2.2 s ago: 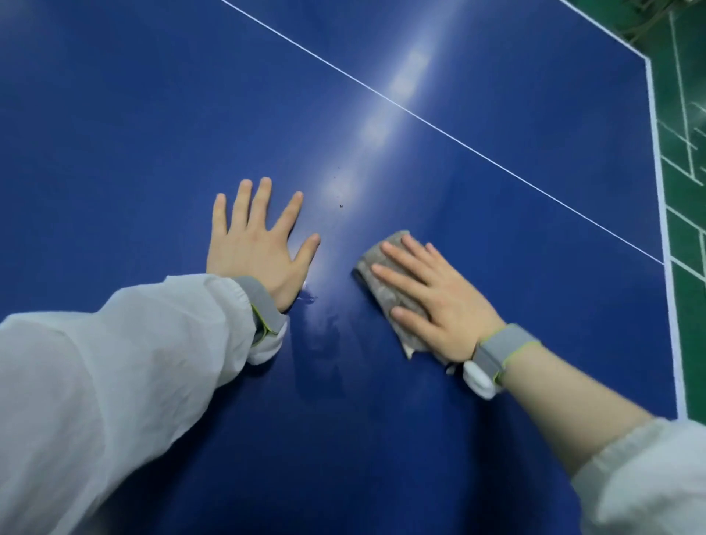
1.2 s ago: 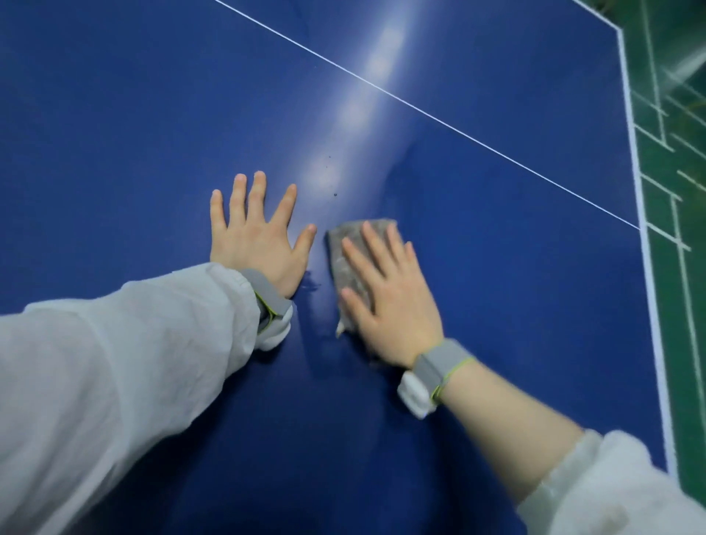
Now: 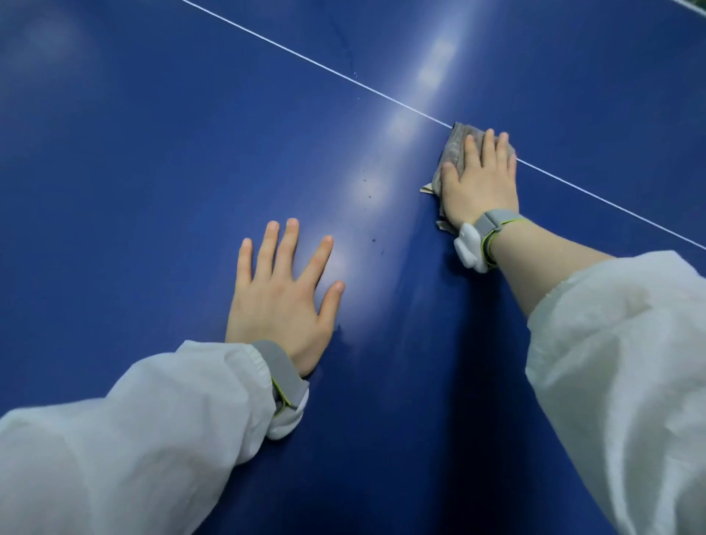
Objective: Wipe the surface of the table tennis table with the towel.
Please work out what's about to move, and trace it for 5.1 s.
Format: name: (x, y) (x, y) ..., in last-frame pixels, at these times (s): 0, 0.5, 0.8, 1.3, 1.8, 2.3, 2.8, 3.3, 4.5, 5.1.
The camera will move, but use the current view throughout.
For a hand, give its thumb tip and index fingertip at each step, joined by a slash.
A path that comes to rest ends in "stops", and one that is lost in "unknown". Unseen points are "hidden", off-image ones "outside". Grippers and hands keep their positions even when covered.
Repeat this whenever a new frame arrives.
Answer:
gray folded towel: (471, 171) (395, 383) outside (382, 304) (403, 367) outside outside (545, 502) (282, 452) (332, 329)
left hand: (336, 281)/(324, 236) (338, 288)/(322, 237) (326, 320)/(319, 261) (311, 325)/(311, 272) (313, 337)/(311, 281) (235, 507)/(250, 419) (237, 506)/(251, 420) (238, 505)/(250, 421) (182, 304)/(191, 249) (187, 302)/(193, 246)
right hand: (451, 164)/(474, 139) (368, 380)/(404, 331) outside/(344, 478) (352, 292)/(390, 257) (372, 357)/(403, 313) outside outside/(496, 531) (519, 484)/(564, 453) (253, 426)/(305, 381) (303, 320)/(360, 286)

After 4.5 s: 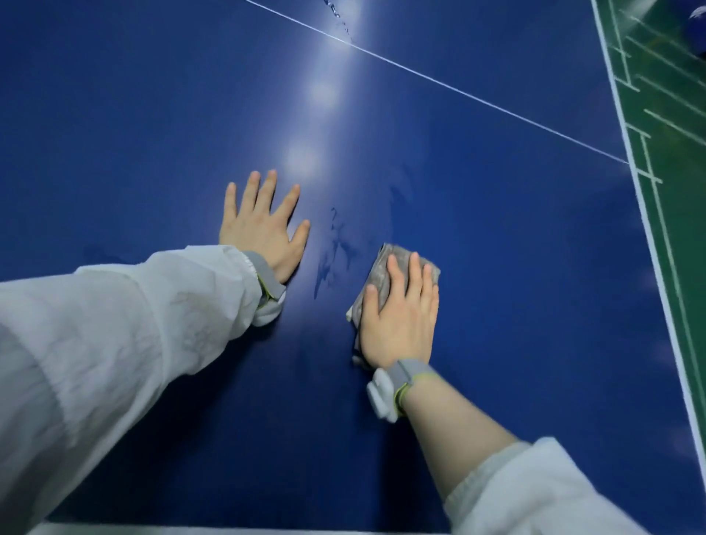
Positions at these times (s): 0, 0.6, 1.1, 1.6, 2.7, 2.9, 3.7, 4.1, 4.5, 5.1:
gray folded towel: (393, 298) (397, 225) (325, 332) (357, 226) (358, 232) (359, 221) (416, 100) (357, 169) (320, 244) (366, 92)
left hand: (303, 219)/(291, 183) (305, 218)/(292, 181) (303, 215)/(293, 178) (310, 169)/(296, 135) (310, 166)/(295, 131) (311, 164)/(295, 132) (309, 171)/(295, 142) (300, 162)/(292, 128) (264, 123)/(251, 92) (260, 118)/(238, 86)
right hand: (373, 285)/(393, 256) (378, 222)/(409, 194) (299, 331)/(324, 288) (336, 216)/(353, 185) (339, 233)/(349, 200) (339, 221)/(343, 184) (399, 93)/(410, 73) (336, 164)/(341, 136) (302, 251)/(295, 210) (350, 80)/(360, 60)

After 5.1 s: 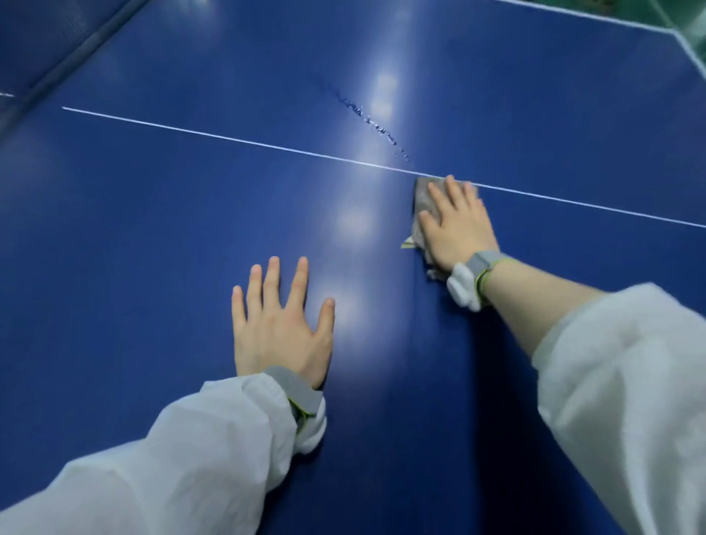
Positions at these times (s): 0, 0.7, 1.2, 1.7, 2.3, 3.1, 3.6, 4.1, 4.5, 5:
gray folded towel: (445, 221) (389, 381) (389, 315) (416, 186) (352, 457) (396, 296) outside outside (447, 517) outside
left hand: (325, 297)/(299, 258) (325, 306)/(310, 267) (302, 295)/(283, 251) (301, 294)/(282, 250) (283, 339)/(277, 289) (272, 411)/(264, 356) (262, 446)/(266, 374) outside outside/(219, 529) outside
right hand: (425, 213)/(433, 185) (362, 380)/(369, 326) (361, 308)/(374, 264) (395, 180)/(406, 156) (323, 451)/(349, 390) (370, 290)/(387, 254) outside/(355, 465) outside (419, 505)/(443, 448) (424, 526)/(450, 465)

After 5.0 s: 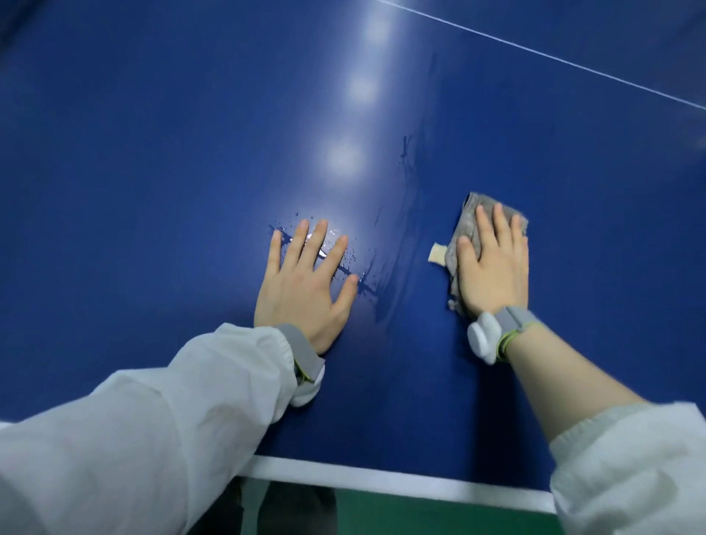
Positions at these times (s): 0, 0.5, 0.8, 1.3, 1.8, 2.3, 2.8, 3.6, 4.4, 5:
gray folded towel: (485, 247) (367, 407) (355, 308) (392, 182) (293, 347) (331, 234) (409, 109) (348, 225) (416, 35) (373, 238)
left hand: (350, 272)/(338, 235) (242, 258)/(244, 214) (251, 241)/(243, 200) (249, 242)/(241, 204) (247, 239)/(242, 206) (286, 148)/(280, 121) (311, 108)/(291, 76) (309, 107)/(290, 78) (308, 108)/(289, 77) (293, 117)/(285, 85)
right hand: (468, 236)/(484, 208) (342, 398)/(372, 356) (333, 297)/(358, 262) (372, 171)/(393, 147) (260, 342)/(279, 297) (304, 224)/(326, 195) (390, 97)/(407, 78) (326, 218)/(339, 186) (398, 28)/(408, 12) (348, 232)/(359, 199)

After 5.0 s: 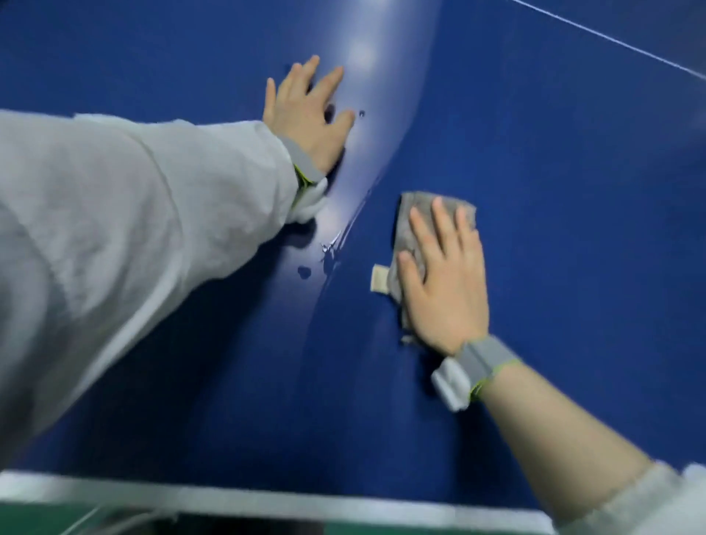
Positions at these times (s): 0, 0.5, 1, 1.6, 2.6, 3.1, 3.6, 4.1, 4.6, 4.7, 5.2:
gray folded towel: (434, 259) (339, 391) (355, 127) (346, 184) (385, 41) outside (280, 161) (300, 83) outside outside (280, 108)
left hand: (344, 116)/(333, 75) (275, 133)/(273, 103) (293, 99)/(276, 58) (294, 100)/(277, 59) (282, 47)/(261, 12) (280, 50)/(261, 12) (232, 30)/(229, 3) (212, 39)/(193, 1) (217, 43)/(203, 14) stops
right hand: (407, 253)/(417, 213) (304, 387)/(323, 335) (328, 117)/(342, 85) (319, 179)/(331, 141) (357, 25)/outside outside (249, 162)/(244, 125) (274, 72)/(272, 37) outside outside (249, 98)/(255, 68)

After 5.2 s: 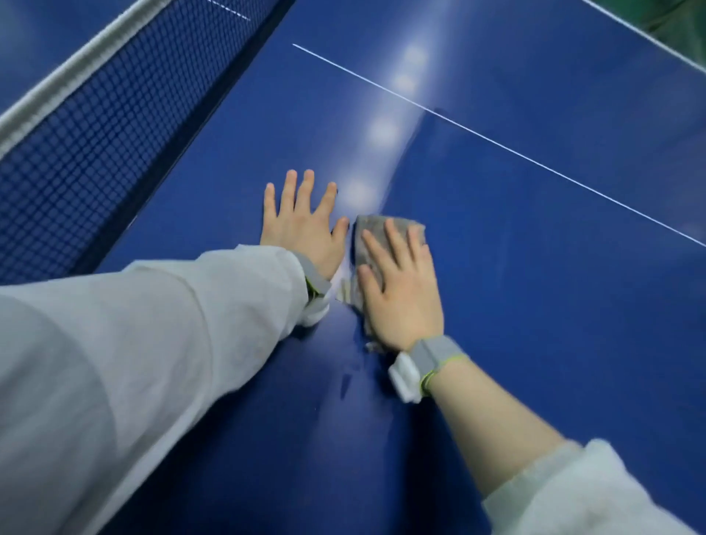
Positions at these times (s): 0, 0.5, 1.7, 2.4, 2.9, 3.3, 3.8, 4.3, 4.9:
gray folded towel: (389, 274) (357, 330) (330, 433) (335, 408) (395, 285) outside outside (322, 234) (302, 330)
left hand: (341, 217)/(328, 183) (302, 255)/(299, 219) (264, 309)/(269, 268) (240, 382)/(248, 334) (246, 388)/(254, 338) (218, 399)/(235, 344) (216, 358)/(221, 311) (239, 276)/(232, 238) (240, 275)/(236, 236)
right hand: (367, 266)/(369, 234) (334, 325)/(332, 284) (303, 436)/(302, 384) (315, 409)/(314, 366) (370, 282)/(374, 248) outside/(274, 497) outside/(218, 469) (296, 227)/(306, 193) (273, 331)/(280, 283)

